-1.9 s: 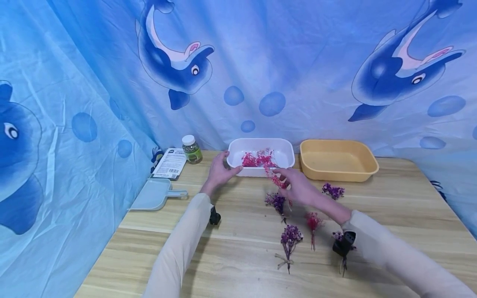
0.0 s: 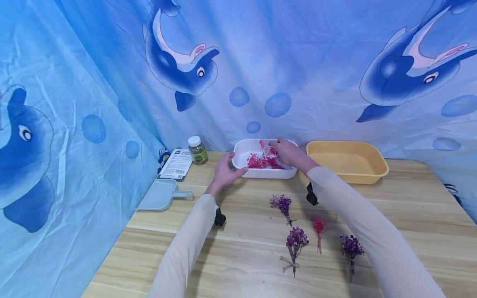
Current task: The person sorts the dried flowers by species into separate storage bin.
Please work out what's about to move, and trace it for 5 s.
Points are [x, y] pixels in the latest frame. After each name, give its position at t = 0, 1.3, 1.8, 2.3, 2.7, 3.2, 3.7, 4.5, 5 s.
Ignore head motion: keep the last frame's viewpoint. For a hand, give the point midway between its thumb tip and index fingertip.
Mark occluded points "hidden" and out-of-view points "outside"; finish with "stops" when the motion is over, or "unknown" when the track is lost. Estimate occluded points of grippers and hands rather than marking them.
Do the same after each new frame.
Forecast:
right hand: [271, 150] [272, 152] [279, 152] [298, 157] [311, 169] [324, 195] [325, 216] [320, 224] [317, 227]

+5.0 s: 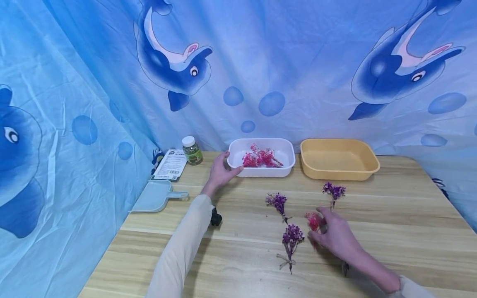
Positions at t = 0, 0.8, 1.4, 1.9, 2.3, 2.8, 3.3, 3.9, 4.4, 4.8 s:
small pink dried flower bunch: [315, 222] [313, 223] [313, 217] [313, 207] [311, 198] [306, 188] [302, 175] [292, 157] [283, 146] [276, 143]
right hand: [312, 224] [310, 226] [312, 220] [312, 210] [310, 201] [306, 188] [301, 175] [290, 154] [280, 144] [274, 141]

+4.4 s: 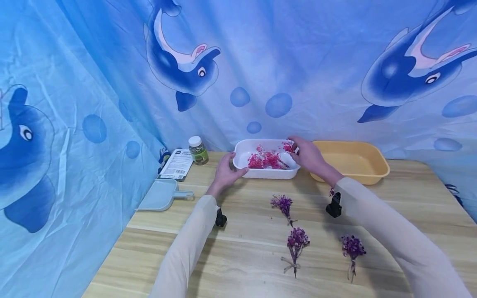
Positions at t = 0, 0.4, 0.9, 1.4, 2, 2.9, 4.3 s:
small pink dried flower bunch: [289, 148] [283, 145] [281, 146] [279, 153] stops
left hand: [236, 161] [236, 161] [236, 162] [236, 162] [236, 162] [236, 161] [272, 194]
right hand: [286, 145] [281, 143] [278, 144] [279, 145] [294, 145] [345, 160] [380, 169]

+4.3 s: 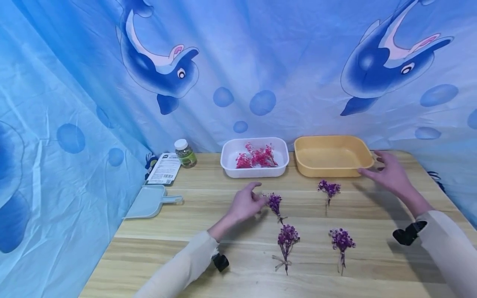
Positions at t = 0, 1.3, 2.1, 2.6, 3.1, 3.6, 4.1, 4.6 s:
purple dried flower bunch: [274, 203] [275, 202] [278, 203] [279, 204] [283, 199] [294, 184] [304, 170] [312, 157]
left hand: [261, 192] [273, 202] [276, 205] [277, 206] [280, 202] [292, 185] [300, 171] [308, 157]

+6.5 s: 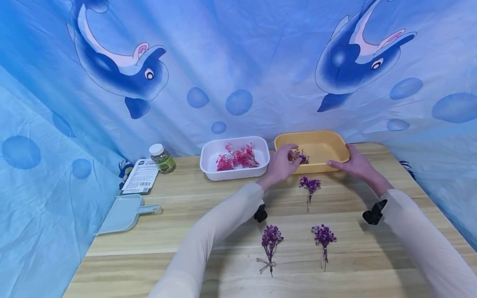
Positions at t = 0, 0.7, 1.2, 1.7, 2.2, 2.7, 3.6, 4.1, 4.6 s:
purple dried flower bunch: [310, 185] [310, 185] [312, 185] [314, 186] [312, 187] [310, 185] [309, 180] [310, 172] [309, 159]
left hand: [297, 153] [310, 182] [313, 186] [313, 187] [310, 189] [308, 188] [305, 184] [303, 176] [303, 162]

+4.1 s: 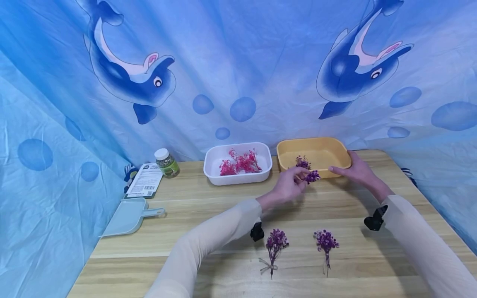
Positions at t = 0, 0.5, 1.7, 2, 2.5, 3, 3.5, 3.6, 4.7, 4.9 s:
purple dried flower bunch: [312, 176] [310, 164] [315, 162] [306, 161] stops
left hand: [305, 180] [305, 167] [308, 157] [306, 158] [301, 155] [302, 156] [289, 167] [286, 170] [268, 228] [270, 236]

